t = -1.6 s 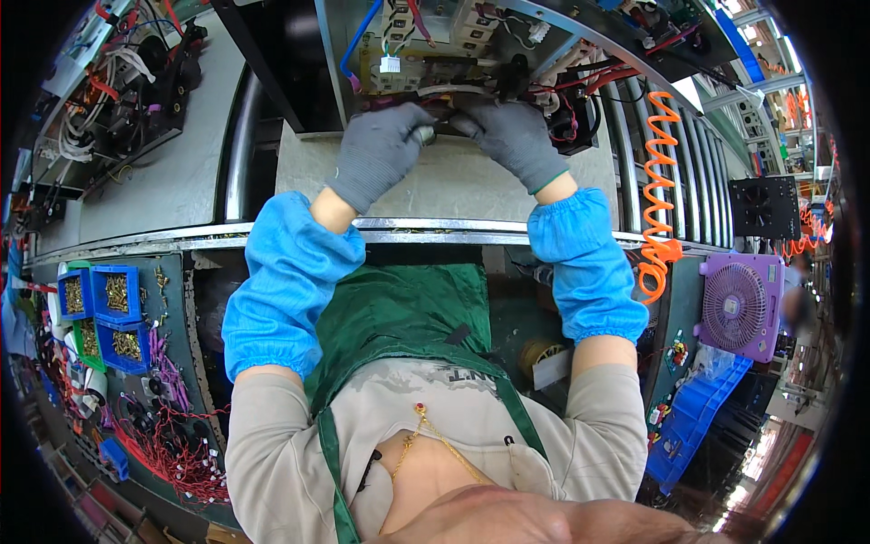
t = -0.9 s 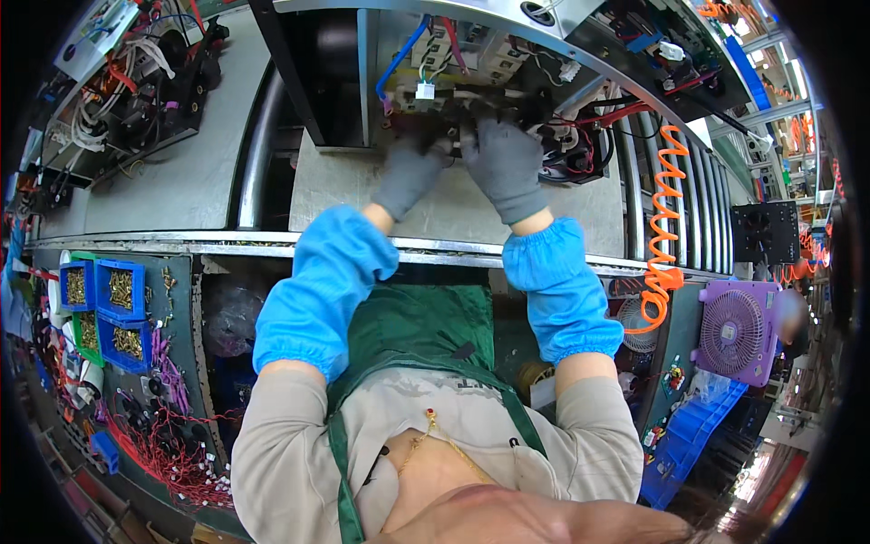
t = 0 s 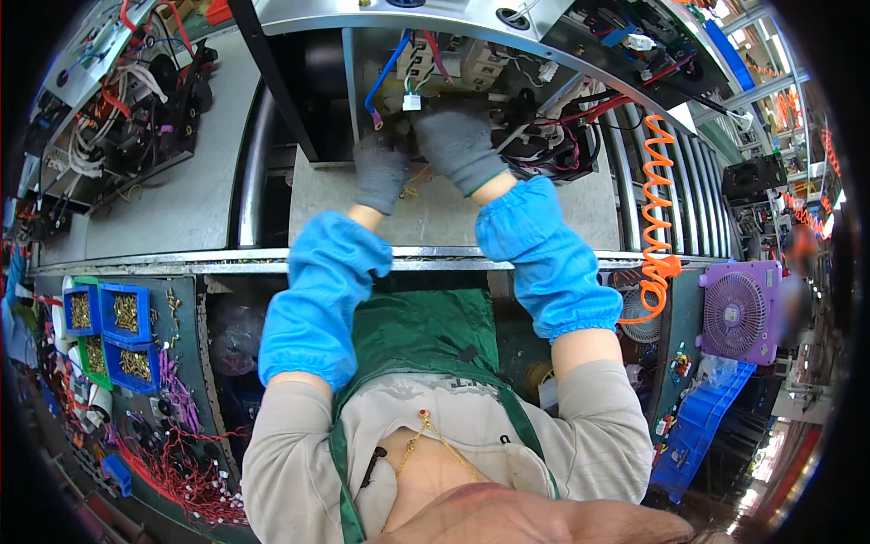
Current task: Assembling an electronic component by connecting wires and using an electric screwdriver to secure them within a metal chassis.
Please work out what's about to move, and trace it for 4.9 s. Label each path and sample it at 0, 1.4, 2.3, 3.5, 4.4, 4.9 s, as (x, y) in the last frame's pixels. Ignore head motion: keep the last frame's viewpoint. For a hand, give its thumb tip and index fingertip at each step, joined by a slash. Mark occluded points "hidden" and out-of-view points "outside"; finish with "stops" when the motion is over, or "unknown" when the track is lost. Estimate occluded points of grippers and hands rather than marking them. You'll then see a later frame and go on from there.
green circuit board with red capacitors and yellow transformer: (681, 367) (681, 367) (495, 296) (443, 105) (468, 107) (452, 114)
left hand: (401, 141)/(404, 128) (379, 107)/(388, 76) (534, 346)/(582, 268) (452, 97)/(441, 57) (461, 109)/(460, 64) (406, 94)/(411, 66)
right hand: (424, 131)/(425, 126) (652, 368)/(653, 365) (628, 350)/(639, 350) (513, 89)/(519, 70) (527, 103)/(518, 94) (512, 103)/(505, 93)

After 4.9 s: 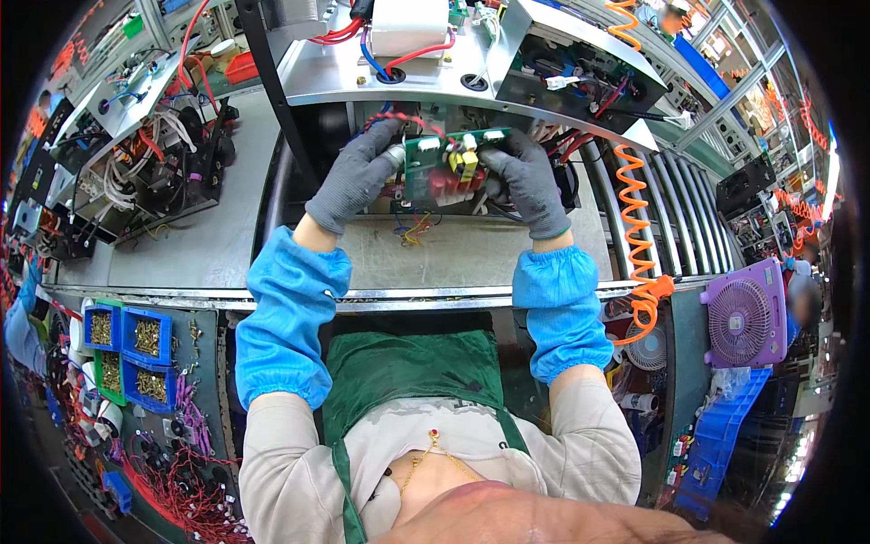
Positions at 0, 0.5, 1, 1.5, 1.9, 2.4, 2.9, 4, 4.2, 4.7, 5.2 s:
green circuit board with red capacitors and yellow transformer: (447, 169) (446, 161) (453, 142) (444, 140) (450, 149) (444, 142) (444, 133) (473, 127) (454, 132) (451, 135) (447, 130)
left hand: (401, 152)/(405, 128) (411, 150)/(421, 134) (400, 160)/(406, 128) (420, 167)/(401, 154) (430, 158)/(414, 133) (432, 151)/(404, 127) (450, 157)/(414, 143) (419, 165)/(415, 148) (419, 156)/(414, 143) (429, 144)/(422, 125) (427, 147)/(416, 134)
right hand: (488, 152)/(483, 144) (484, 141)/(483, 138) (489, 131)/(487, 130) (483, 154)/(498, 133) (498, 154)/(493, 135) (486, 153)/(486, 139) (484, 156)/(486, 143) (382, 122)/(383, 132) (365, 163)/(359, 152) (468, 181)/(479, 184) (477, 194)/(485, 190)

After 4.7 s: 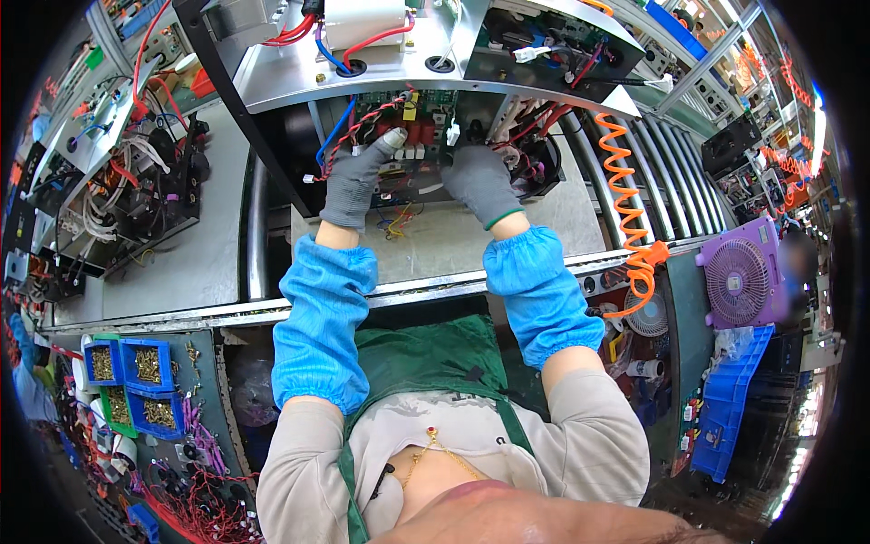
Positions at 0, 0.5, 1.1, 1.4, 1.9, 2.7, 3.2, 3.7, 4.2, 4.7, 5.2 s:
left hand: (399, 134)/(390, 115) (398, 136)/(386, 125) (387, 156)/(365, 155) (365, 177)/(363, 171) (393, 180)/(386, 169) (401, 164)/(399, 154) (385, 155)/(391, 144) (441, 182)/(443, 169) (423, 157)/(419, 149) (172, 330)/(170, 312) (135, 370)/(126, 365)
right hand: (445, 166)/(457, 167) (456, 178)/(465, 173) (433, 159)/(443, 156) (452, 172)/(449, 172) (434, 172)/(436, 152) (462, 162)/(459, 147) (472, 145)/(470, 113) (474, 152)/(477, 134) (492, 154)/(491, 142) (501, 204)/(488, 186) (561, 296)/(565, 287)

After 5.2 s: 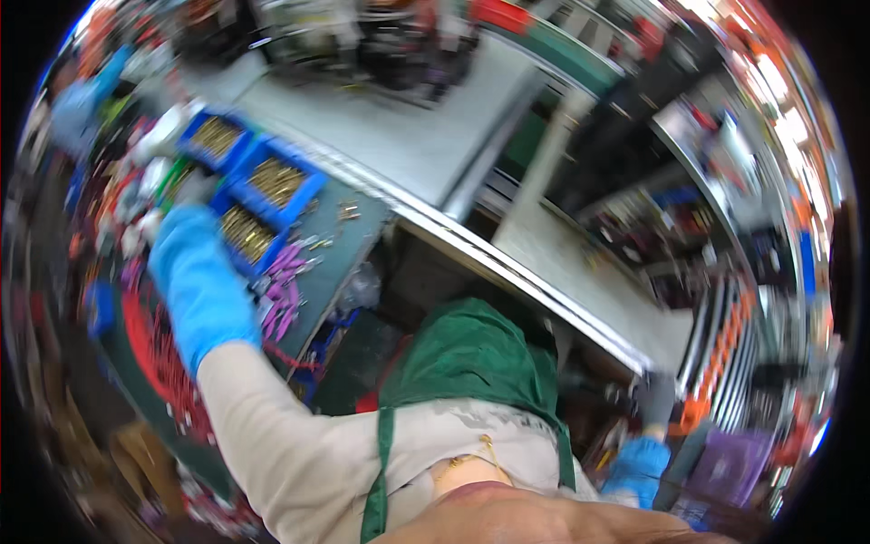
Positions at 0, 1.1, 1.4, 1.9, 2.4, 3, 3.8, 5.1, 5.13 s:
silver power screwdriver with orange coiled hose: hidden (620, 402) (615, 352) (610, 346) (614, 356) (622, 357) (655, 328) (669, 301) (667, 299)
handful of brass screws: hidden hidden (421, 141) (576, 254) (616, 245) (635, 244) hidden hidden hidden
left hand: (221, 177)/(211, 165) (179, 128)/(184, 122) (425, 128)/(435, 117) (588, 229)/(596, 238) (622, 230)/(625, 244) (648, 235)/(638, 250) (657, 214)/(649, 232) (629, 217)/(637, 213) (631, 216)/(637, 212)
right hand: (642, 379)/(647, 375) (637, 440)/(641, 424) (601, 389)/(612, 377) (608, 359)/(594, 350) (612, 386)/(620, 341) (629, 384)/(628, 336) (659, 351)/(667, 309) (690, 311)/(670, 286) (689, 310)/(674, 282)

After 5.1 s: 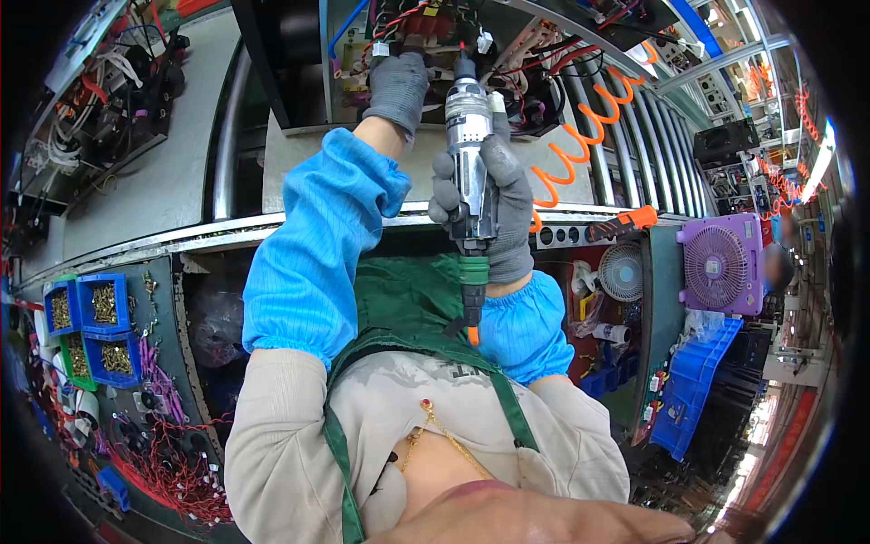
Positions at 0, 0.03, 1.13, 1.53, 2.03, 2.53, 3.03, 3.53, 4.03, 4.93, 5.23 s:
silver power screwdriver with orange coiled hose: (469, 150) (468, 148) (470, 226) (479, 221) (481, 168) (462, 158) (475, 224) (474, 227) (480, 222) stops
handful of brass screws: hidden hidden (411, 89) (422, 86) (423, 87) (425, 88) (426, 88) (419, 86) (434, 84) (436, 97) (434, 90)
left hand: (405, 80)/(412, 70) (406, 77)/(411, 69) (398, 73)/(413, 81) (420, 64)/(432, 77) (414, 57)/(427, 70) (406, 59)/(413, 63) (409, 80)/(422, 91) (412, 70)/(426, 87) (437, 70)/(448, 92) (444, 74)/(449, 99) (443, 73)/(451, 98)
right hand: (509, 146)/(466, 129) (508, 146)/(474, 119) (487, 256)/(478, 183) (509, 250)/(485, 181) (497, 177)/(494, 125) (485, 159)/(480, 115) (500, 249)/(486, 181) (491, 253)/(480, 183) (519, 245)/(487, 181) (517, 250)/(486, 185) (501, 255)/(485, 185)

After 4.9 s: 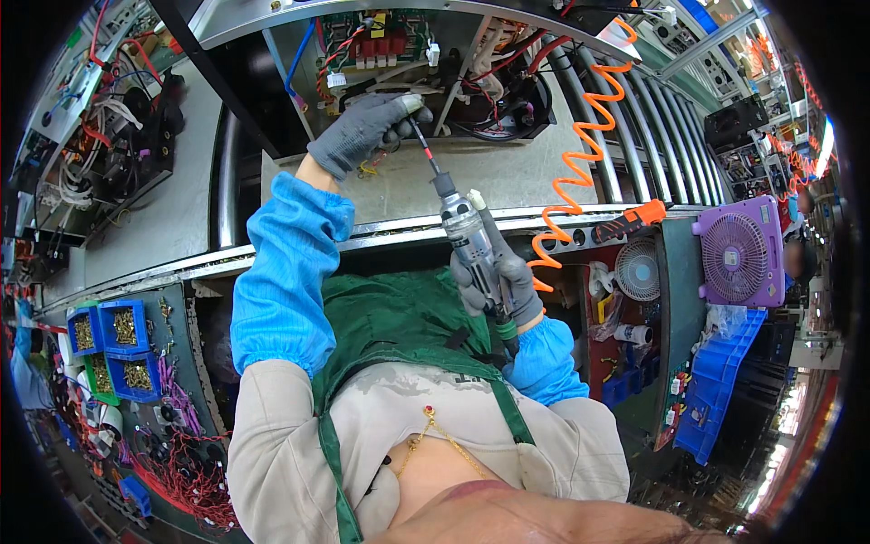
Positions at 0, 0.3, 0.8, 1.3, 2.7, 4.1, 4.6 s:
silver power screwdriver with orange coiled hose: (469, 245) (463, 243) (463, 226) (451, 199) (439, 202) (434, 248) (433, 238)
handful of brass screws: (409, 114) (405, 108) hidden hidden (359, 152) (368, 128) hidden
left hand: (412, 90)/(424, 114) (410, 89)/(425, 113) (395, 99)/(397, 95) (397, 109)/(396, 106) (355, 125)/(372, 129) (365, 109)/(382, 120) (354, 109)/(364, 115)
right hand: (497, 264)/(469, 198) (481, 271)/(469, 198) (472, 245)/(474, 180) (464, 215)/(460, 155) (449, 217)/(445, 160) (469, 266)/(432, 206) (448, 263)/(442, 188)

